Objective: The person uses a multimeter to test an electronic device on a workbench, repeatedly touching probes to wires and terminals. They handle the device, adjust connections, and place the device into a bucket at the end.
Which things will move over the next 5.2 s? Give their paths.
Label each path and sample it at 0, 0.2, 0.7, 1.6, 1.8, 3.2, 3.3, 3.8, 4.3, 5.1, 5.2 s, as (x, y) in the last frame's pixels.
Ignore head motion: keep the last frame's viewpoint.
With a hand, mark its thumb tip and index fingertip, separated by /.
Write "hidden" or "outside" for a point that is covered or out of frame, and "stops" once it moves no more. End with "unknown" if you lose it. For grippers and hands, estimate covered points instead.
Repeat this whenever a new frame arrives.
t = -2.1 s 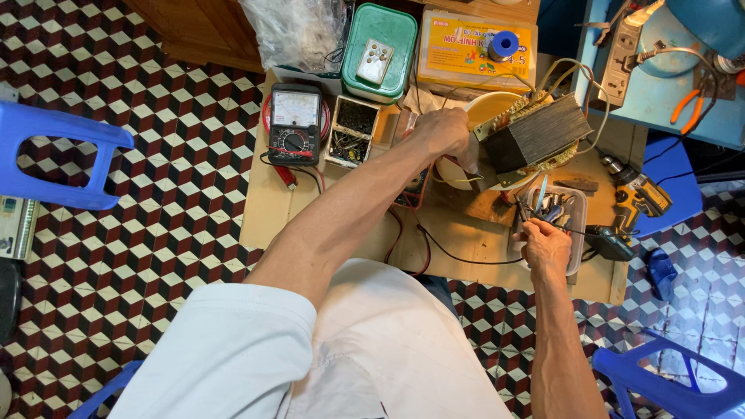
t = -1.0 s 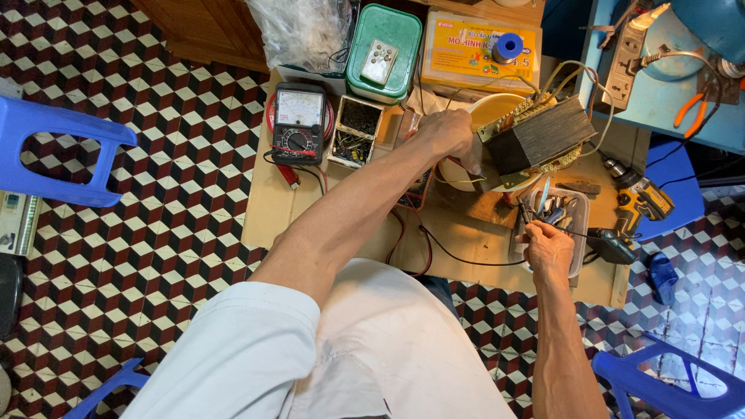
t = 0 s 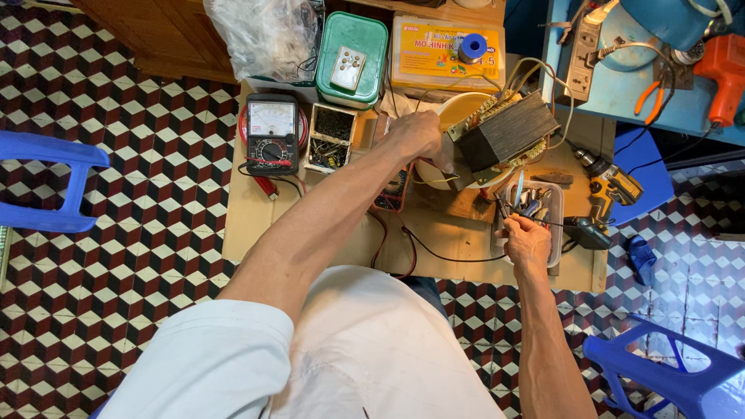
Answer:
black multimeter probe: (504, 211) (504, 211) (502, 213) (502, 212) (500, 212) (490, 214) (491, 208) (485, 203) (485, 201) stops
red multimeter probe: (430, 162) (429, 161) (430, 161) (429, 162) (428, 162) (441, 148) (443, 143) (438, 139) stops
right hand: (508, 220)/(502, 218) (507, 220)/(502, 218) (506, 221)/(504, 217) (505, 220)/(504, 217) (504, 221)/(502, 217) (492, 221)/(491, 213) (492, 218)/(492, 208) (487, 212)/(486, 203) (486, 209)/(486, 200) stops

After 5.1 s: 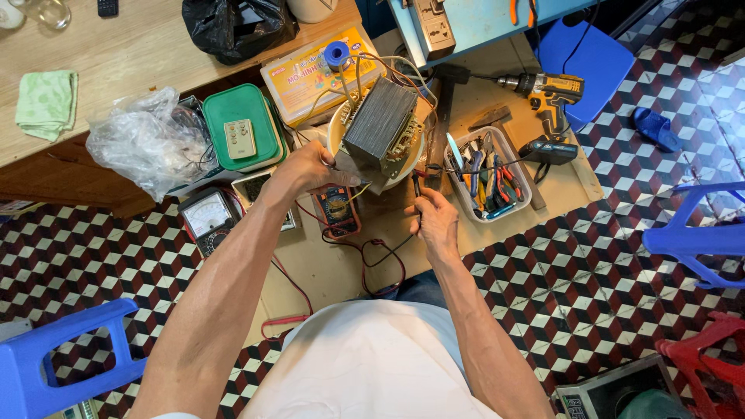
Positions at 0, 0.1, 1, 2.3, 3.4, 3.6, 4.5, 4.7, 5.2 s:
black multimeter probe: (417, 187) (417, 187) (415, 191) (416, 196) (415, 198) (416, 198) (433, 200) (450, 222) (466, 215)
red multimeter probe: (332, 166) (331, 166) (339, 167) (341, 187) (345, 185) (346, 184) (344, 162) (344, 160) (350, 160)
left hand: (356, 183)/(329, 163) (356, 183)/(330, 165) (356, 185)/(340, 169) (360, 190)/(337, 176) (363, 190)/(340, 171) (365, 189)/(343, 171) (364, 180)/(349, 164) (365, 177)/(338, 160) (371, 179)/(344, 158)
right hand: (419, 198)/(420, 187) (419, 197)/(420, 187) (417, 201)/(418, 190) (417, 201)/(422, 190) (418, 200)/(419, 190) (418, 200)/(419, 190) (437, 209)/(435, 200) (456, 230)/(450, 223) (476, 225)/(468, 219)

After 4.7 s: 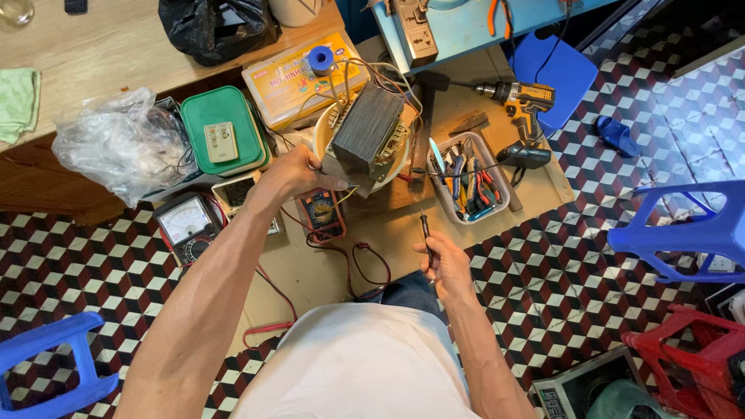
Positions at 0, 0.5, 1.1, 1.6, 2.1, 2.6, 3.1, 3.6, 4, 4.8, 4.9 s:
black multimeter probe: (426, 232) (441, 224) (445, 211) (429, 230) (404, 232) (397, 233) (387, 232) (431, 206) (436, 202) (430, 208) (425, 207)
red multimeter probe: (320, 172) (327, 172) (319, 188) (318, 184) (308, 185) (309, 184) (306, 176) stops
left hand: (342, 189)/(314, 173) (348, 191)/(320, 171) (341, 206)/(317, 202) (338, 200)/(311, 180) (329, 203)/(302, 184) (329, 202)/(305, 185) (331, 196)/(301, 175) (332, 193)/(303, 174) (337, 193)/(307, 177) (330, 193)/(302, 173) (331, 192)/(304, 175)
right hand: (432, 239)/(426, 232) (451, 233)/(443, 228) (456, 215)/(447, 212) (437, 237)/(427, 238) (413, 242)/(404, 242) (405, 242)/(396, 241) (394, 240)/(388, 237) (436, 215)/(426, 216) (441, 211)/(433, 208) (434, 215)/(427, 211) (432, 214)/(426, 209)

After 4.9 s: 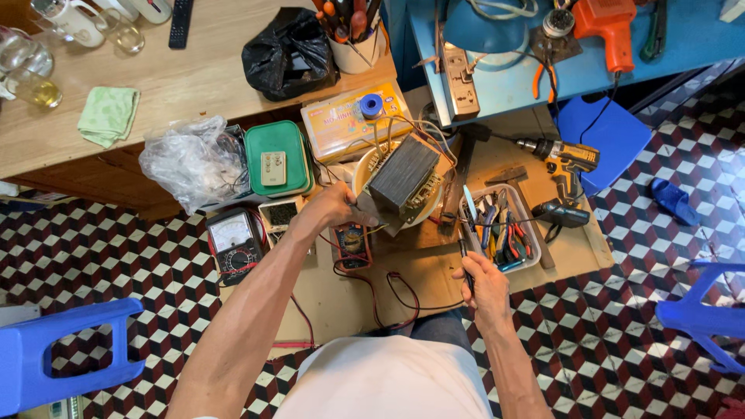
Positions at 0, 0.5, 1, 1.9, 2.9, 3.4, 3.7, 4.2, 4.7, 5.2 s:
black multimeter probe: (463, 253) (453, 237) (451, 236) (453, 237) (455, 234) (454, 233) (452, 233) (452, 231) stops
left hand: (374, 225)/(352, 206) (378, 227)/(353, 208) (380, 229)/(357, 208) (380, 228)/(365, 224) (383, 223)/(360, 204) (385, 225)/(365, 209) (383, 225)/(363, 212) (383, 225)/(360, 206) stops
right hand: (469, 261)/(464, 254) (454, 243)/(453, 236) (452, 241)/(451, 234) (455, 244)/(453, 237) (458, 240)/(456, 232) (456, 238)/(455, 231) (454, 238)/(452, 232) (454, 237)/(451, 231) stops

